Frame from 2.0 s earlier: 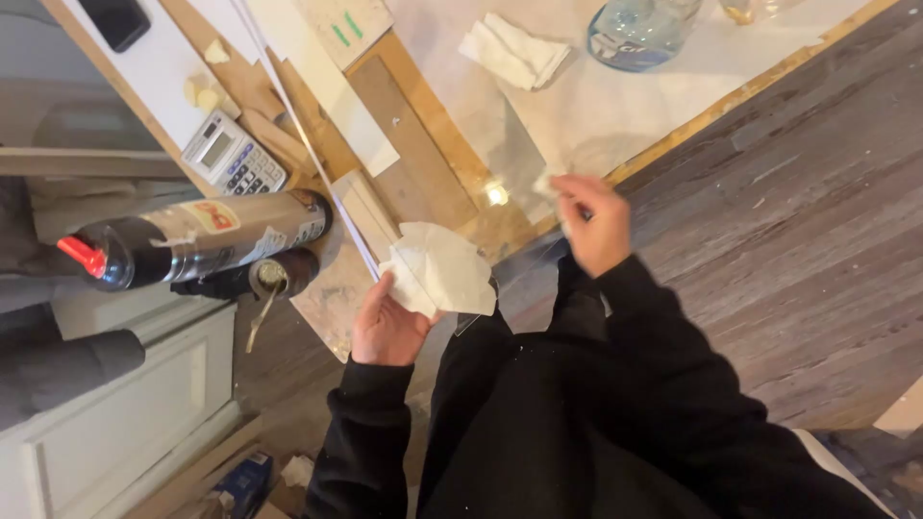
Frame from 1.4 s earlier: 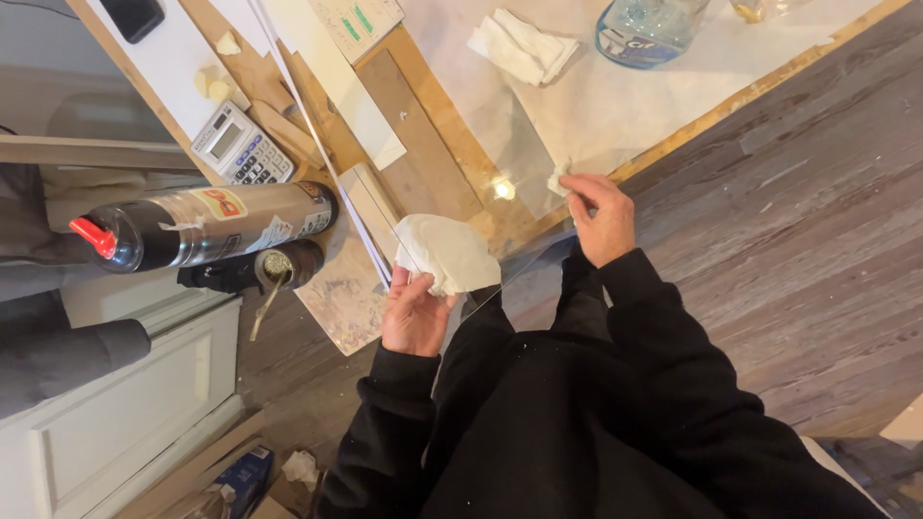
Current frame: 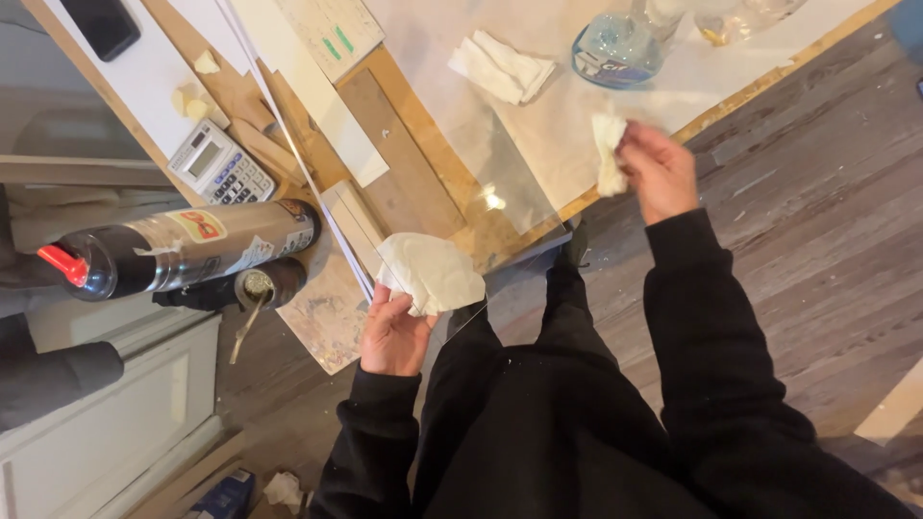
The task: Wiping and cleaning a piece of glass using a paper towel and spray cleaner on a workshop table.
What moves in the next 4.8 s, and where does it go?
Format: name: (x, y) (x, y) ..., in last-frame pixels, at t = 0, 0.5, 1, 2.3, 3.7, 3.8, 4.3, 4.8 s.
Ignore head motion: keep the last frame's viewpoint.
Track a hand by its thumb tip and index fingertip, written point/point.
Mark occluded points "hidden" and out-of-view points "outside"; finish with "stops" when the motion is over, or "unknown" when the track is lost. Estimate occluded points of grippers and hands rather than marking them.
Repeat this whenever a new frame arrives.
large rounded white paper towel: (430, 272) (428, 275) (435, 267) (404, 279) (429, 269) (431, 270) (424, 268) (426, 265)
small crumpled paper towel: (609, 153) (590, 138) stops
folded white paper towel: (502, 66) (482, 72) (472, 138) (338, 211) (471, 233) (545, 182) (486, 241) (463, 337)
left hand: (409, 302)/(396, 257) (396, 304)/(393, 256) (400, 287)/(397, 252) (403, 287)/(401, 256) (398, 285)/(394, 250) (400, 286)/(393, 252) (393, 282)/(387, 250) (391, 288)/(380, 263)
right hand: (622, 147)/(627, 125) (503, 78)/(492, 59) (484, 137)/(474, 115) (375, 219)/(356, 195) (478, 246)/(476, 217) (550, 190)/(542, 171) (498, 252)/(500, 216) (477, 331)/(460, 309)

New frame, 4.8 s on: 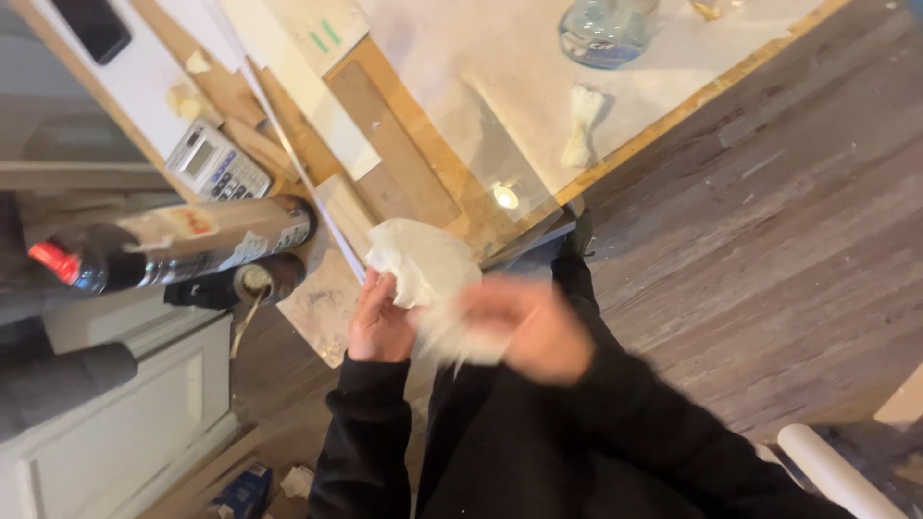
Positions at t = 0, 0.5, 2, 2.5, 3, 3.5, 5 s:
folded white paper towel: (454, 332) (575, 233) (653, 230) (693, 258) (642, 270) (612, 260) (569, 423)
right hand: (469, 326)/(451, 304) (579, 210)/(562, 206) (685, 214)/(694, 195) (687, 236)/(704, 239) (643, 228)/(609, 216) (687, 223)/(616, 214) (580, 441)/(557, 427)

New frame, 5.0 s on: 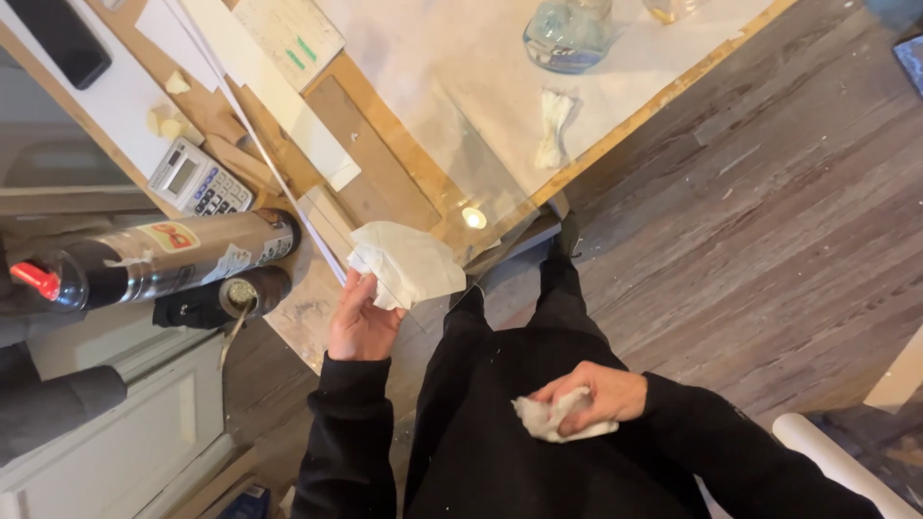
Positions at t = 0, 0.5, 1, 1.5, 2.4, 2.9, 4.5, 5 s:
clear glass pane: (430, 209) (433, 210) (435, 210) (434, 207) (432, 203) (429, 203) (411, 199) (425, 205)
folded white paper towel: (557, 415) (574, 326) (524, 182) (431, 294) (516, 170) (516, 199) (364, 183) (231, 297)
right hand: (568, 432)/(545, 420) (558, 321)/(563, 313) (528, 203)/(530, 168) (461, 280)/(435, 259) (523, 186)/(509, 170) (521, 204)/(508, 193) (386, 204)/(362, 175) (300, 273)/(258, 258)

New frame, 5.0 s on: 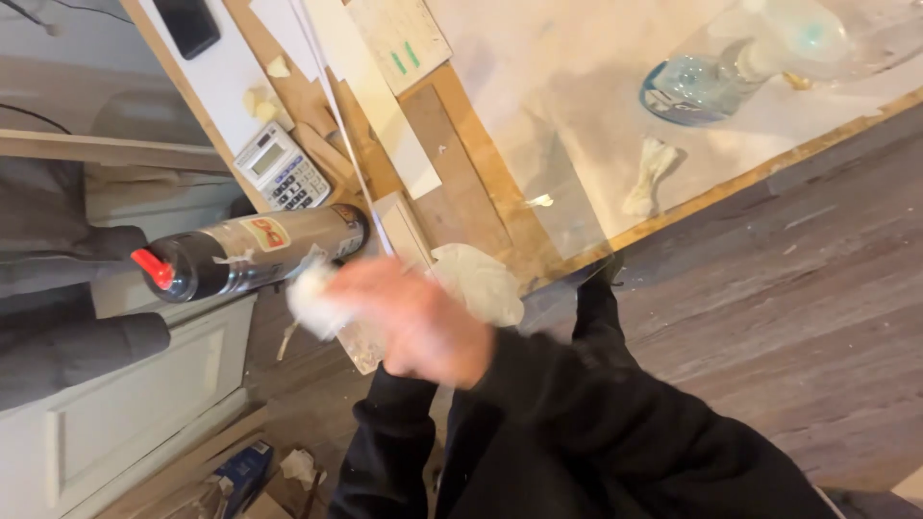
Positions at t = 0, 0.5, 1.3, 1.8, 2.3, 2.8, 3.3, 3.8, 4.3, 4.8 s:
clear glass pane: (505, 225) (498, 238) (508, 222) (505, 224) (497, 219) (492, 232) (493, 237) (506, 234) (502, 239) (488, 240)
large rounded white paper towel: (477, 281) (471, 289) (469, 279) (472, 285) (462, 278) (468, 275) (467, 269) (475, 273) (465, 278) (458, 283)
folded white paper towel: (316, 300) (326, 333) (596, 223) (582, 181) (568, 84) stops
spray bottle of blue glass cleaner: (714, 79) (714, 79) (714, 79) (714, 79) (714, 79) (719, 165) (680, 317) (801, 298) (838, 135) (714, 89)
left hand: (445, 294)/(447, 264) (438, 301)/(434, 275) (436, 296)/(440, 257) (441, 297)/(444, 257) (431, 297)/(433, 262) (437, 293)/(446, 256) (436, 281)/(433, 246) (441, 290)/(446, 246) (432, 297)/(439, 253) (417, 296)/(430, 258)
right hand: (387, 289)/(353, 272) (393, 325)/(355, 289) (608, 244)/(594, 225) (582, 195)/(589, 170) (675, 172)/(731, 130) (668, 186)/(663, 135) (639, 329)/(637, 312) (757, 297)/(744, 274) (789, 135)/(789, 103) (694, 138)/(734, 95)

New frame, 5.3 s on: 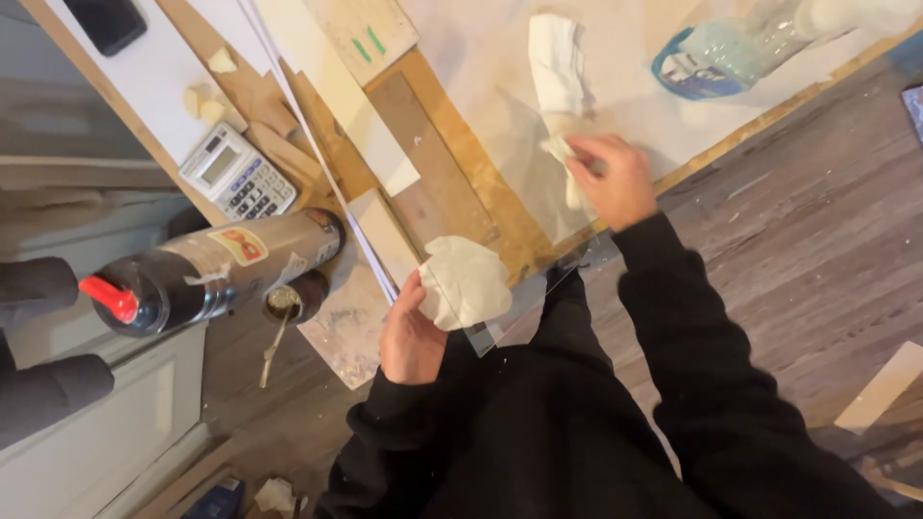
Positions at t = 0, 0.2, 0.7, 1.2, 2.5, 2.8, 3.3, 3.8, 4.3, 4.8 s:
clear glass pane: (483, 231) (483, 231) (504, 229) (501, 222) (490, 219) (481, 229) (486, 221) (496, 221) (490, 229) (500, 229)
large rounded white paper towel: (463, 281) (464, 284) (474, 287) (467, 278) (470, 275) (466, 288) (458, 288) (472, 278) (450, 295) (471, 287)
small crumpled paper towel: (565, 166) (551, 150) (621, 252) (432, 363) (355, 304) (542, 145) (422, 190) (324, 326) (439, 244) (552, 215)
left hand: (421, 292)/(428, 262) (423, 292)/(433, 260) (428, 292)/(441, 256) (422, 288)/(425, 258) (415, 293)/(428, 266) (424, 289)/(433, 258) (415, 290)/(424, 263) (401, 304)/(418, 279) (435, 293)/(440, 256) (438, 293)/(440, 260)
right hand: (567, 166)/(567, 143) (554, 152)/(542, 134) (625, 247)/(620, 230) (472, 346)/(451, 334) (400, 288)/(370, 274) (547, 143)/(539, 123) (443, 203)/(423, 182) (385, 293)/(359, 274) (481, 260)/(456, 244) (560, 221)/(550, 206)

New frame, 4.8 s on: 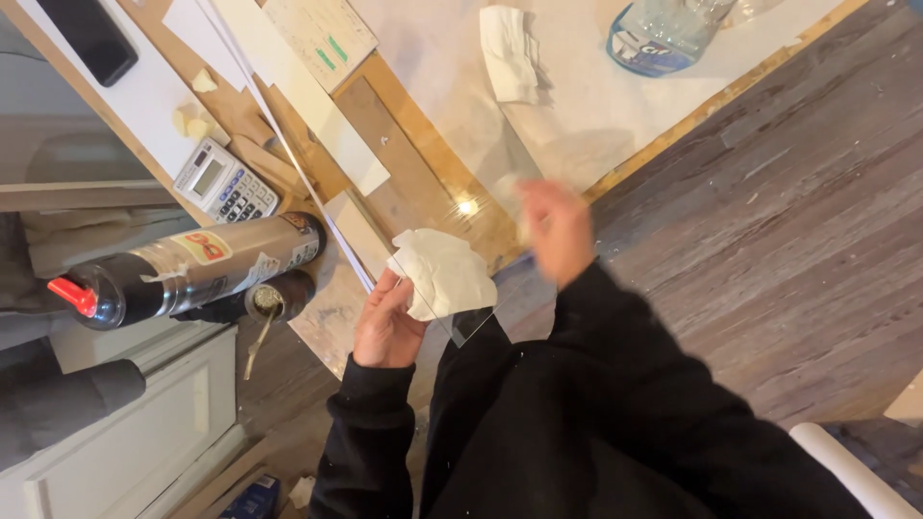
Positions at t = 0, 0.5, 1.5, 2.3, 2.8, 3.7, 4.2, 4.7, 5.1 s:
clear glass pane: (467, 216) (459, 208) (461, 211) (465, 225) (463, 220) (451, 217) (451, 216) (453, 212) (450, 208)
small crumpled paper towel: (515, 199) (558, 205) (404, 407) (598, 136) (609, 116) stops
folded white paper towel: (509, 55) (509, 55) (509, 55) (509, 55) (509, 50) (493, 116) (265, 260) (264, 246) (493, 112)
left hand: (408, 281)/(410, 249) (400, 283)/(403, 248) (401, 290)/(406, 256) (400, 292)/(412, 257) (404, 294)/(417, 257) (404, 291)/(400, 257) (402, 294)/(401, 267) (400, 289)/(398, 259) (401, 287)/(398, 252)
right hand: (523, 204)/(511, 190) (562, 208)/(556, 196) (453, 392)/(428, 388) (609, 151)/(603, 122) (511, 65)/(540, 33) (509, 133)/(496, 113) (344, 253)/(305, 234) (354, 238)/(323, 219) (501, 141)/(490, 117)

